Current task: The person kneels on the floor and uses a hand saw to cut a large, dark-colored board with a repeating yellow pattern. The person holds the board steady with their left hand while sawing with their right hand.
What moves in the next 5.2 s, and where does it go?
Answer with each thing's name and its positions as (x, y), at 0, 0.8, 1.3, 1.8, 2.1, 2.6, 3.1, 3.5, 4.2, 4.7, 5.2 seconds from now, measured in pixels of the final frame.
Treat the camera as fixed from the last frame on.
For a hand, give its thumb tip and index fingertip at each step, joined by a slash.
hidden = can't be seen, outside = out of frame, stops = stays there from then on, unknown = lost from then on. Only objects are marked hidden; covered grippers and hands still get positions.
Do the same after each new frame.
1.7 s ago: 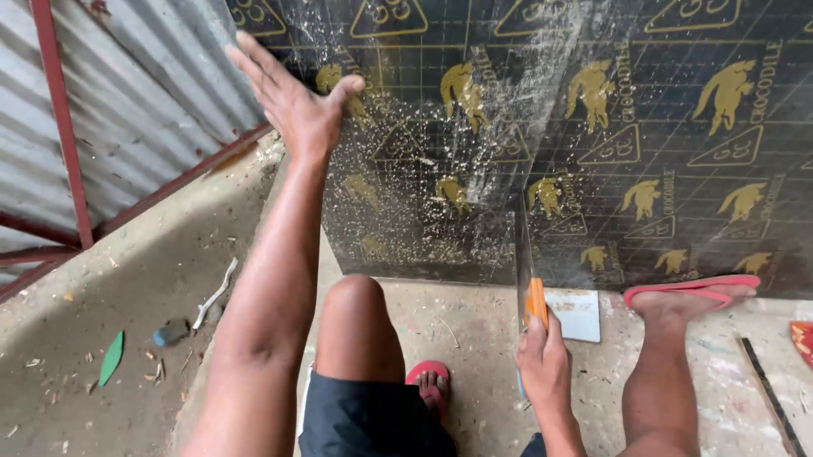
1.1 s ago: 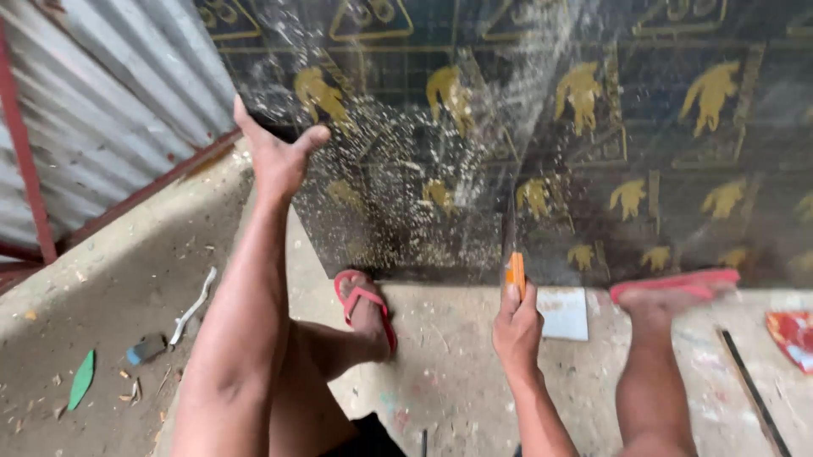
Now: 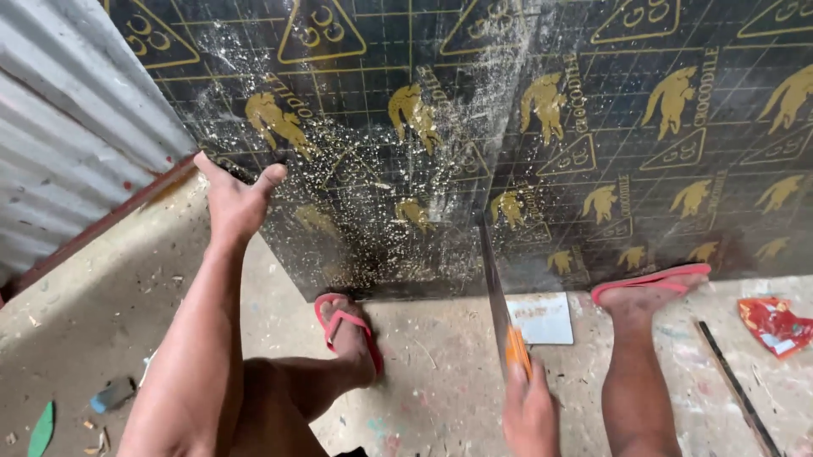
hand saw with orange handle: (507, 325) (495, 238) (501, 288) (512, 349) (493, 248) (494, 261) (508, 329) (506, 319) (509, 347) (499, 277) (492, 254)
right hand: (519, 366)/(520, 371) (492, 264)/(492, 267) (509, 327)/(510, 322) (529, 399)/(525, 388) (492, 278)/(491, 278) (497, 288)/(492, 292) (519, 370)/(520, 362) (514, 361)/(511, 360) (521, 396)/(520, 384) (504, 312)/(501, 318) (494, 282)/(490, 287)

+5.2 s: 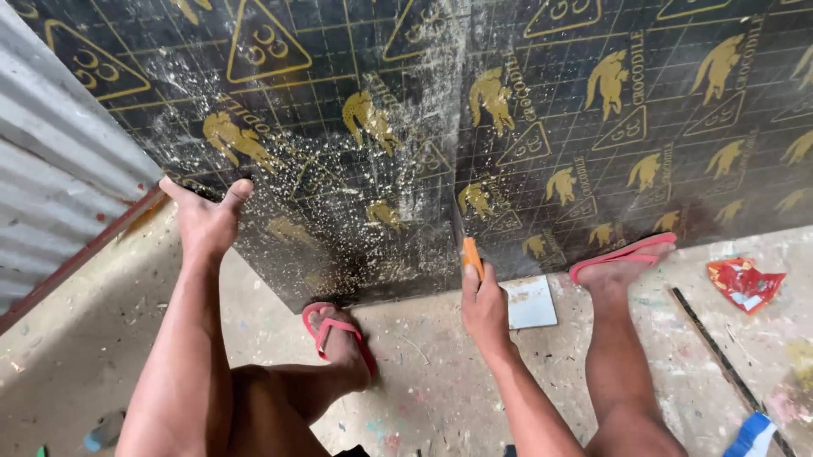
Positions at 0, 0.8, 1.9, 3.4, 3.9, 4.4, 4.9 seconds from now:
hand saw with orange handle: (467, 245) (481, 304) (470, 248) (497, 338) (477, 286) (469, 259) (472, 246)
left hand: (248, 174)/(157, 183) (250, 181)/(159, 187) (250, 177)/(156, 185) (250, 181)/(155, 187) (244, 197)/(160, 180) stops
right hand: (471, 271)/(469, 276) (489, 341)/(486, 340) (472, 273)/(471, 278) (510, 382)/(508, 374) (484, 320)/(484, 315) (475, 285)/(474, 280) (484, 283)/(481, 269)

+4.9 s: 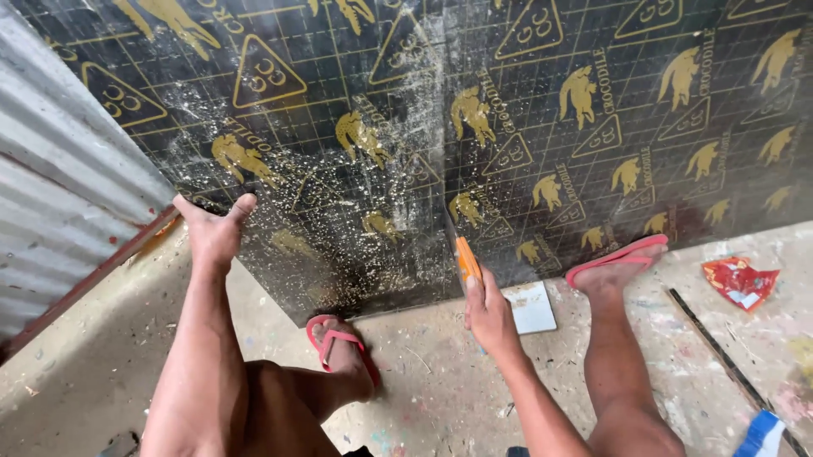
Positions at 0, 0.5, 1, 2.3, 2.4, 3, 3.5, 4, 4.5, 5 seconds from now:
hand saw with orange handle: (461, 246) (479, 296) (490, 334) (488, 331) (476, 305) (488, 330) (481, 322) (459, 252) (483, 321) (457, 250)
left hand: (250, 203)/(183, 194) (257, 191)/(175, 200) (254, 192)/(169, 202) stops
right hand: (473, 280)/(472, 268) (494, 335)/(489, 334) (513, 383)/(503, 375) (506, 384)/(503, 374) (493, 347)/(488, 355) (507, 376)/(502, 372) (497, 370)/(492, 362) (465, 281)/(461, 280) (501, 362)/(489, 372) (462, 279)/(457, 283)

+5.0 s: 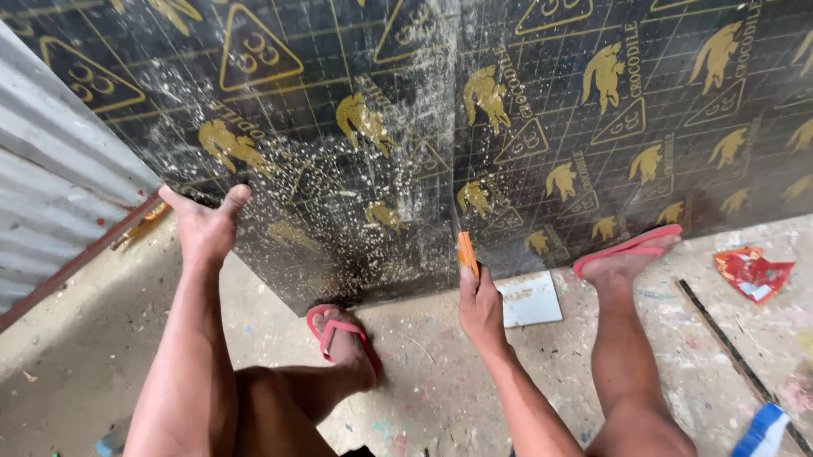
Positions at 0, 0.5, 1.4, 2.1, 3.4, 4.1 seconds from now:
hand saw with orange handle: (462, 241) (469, 260) (471, 269) (469, 256) (469, 263) (465, 248)
right hand: (467, 272)/(462, 275) (479, 293)/(474, 289) (483, 306)/(477, 312) (473, 289)/(468, 289) (478, 295)/(474, 297) (471, 278)/(464, 269)

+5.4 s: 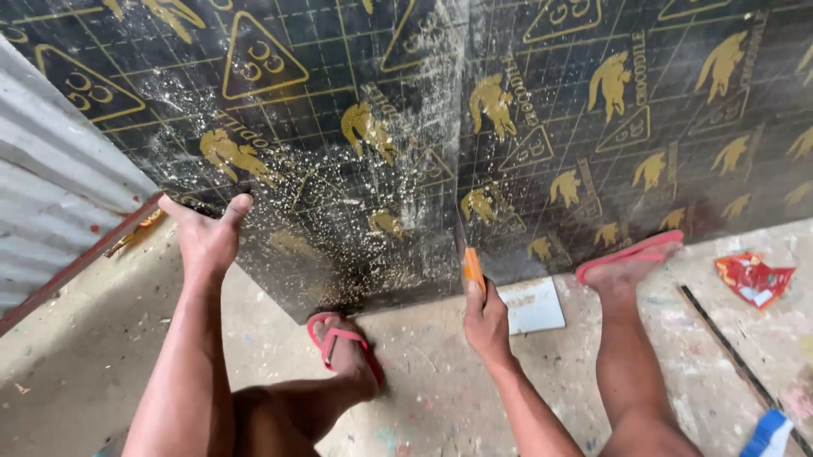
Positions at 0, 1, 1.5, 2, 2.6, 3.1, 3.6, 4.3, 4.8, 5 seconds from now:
hand saw with orange handle: (469, 255) (500, 338) (491, 318) (478, 266) (472, 262) (495, 325) (473, 258) (476, 273) (471, 247) (490, 309)
right hand: (475, 286)/(469, 282) (523, 383)/(514, 383) (506, 360)/(496, 365) (489, 301)/(485, 306) (479, 290)/(472, 295) (517, 371)/(503, 388) (483, 286)/(475, 297) (487, 303)/(481, 323) (478, 270)/(473, 283) (508, 351)/(504, 364)

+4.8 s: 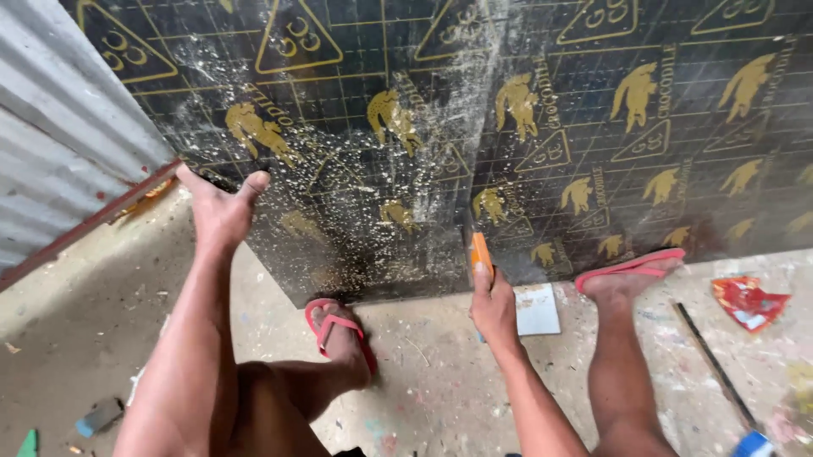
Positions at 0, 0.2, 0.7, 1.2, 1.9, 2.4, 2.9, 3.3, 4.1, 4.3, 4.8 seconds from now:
hand saw with orange handle: (476, 244) (490, 306) (479, 262) (473, 258) (474, 258) (472, 253) (487, 311) (484, 303) (493, 332) (475, 258) (481, 287)
right hand: (481, 266)/(475, 279) (505, 348)/(499, 361) (485, 296)/(482, 298) (476, 288)/(473, 288) (478, 288)/(474, 288) (476, 280)/(469, 283) (499, 345)/(492, 355) (495, 346)/(489, 358) (507, 375)/(501, 378) (478, 288)/(472, 287) (489, 320)/(485, 333)

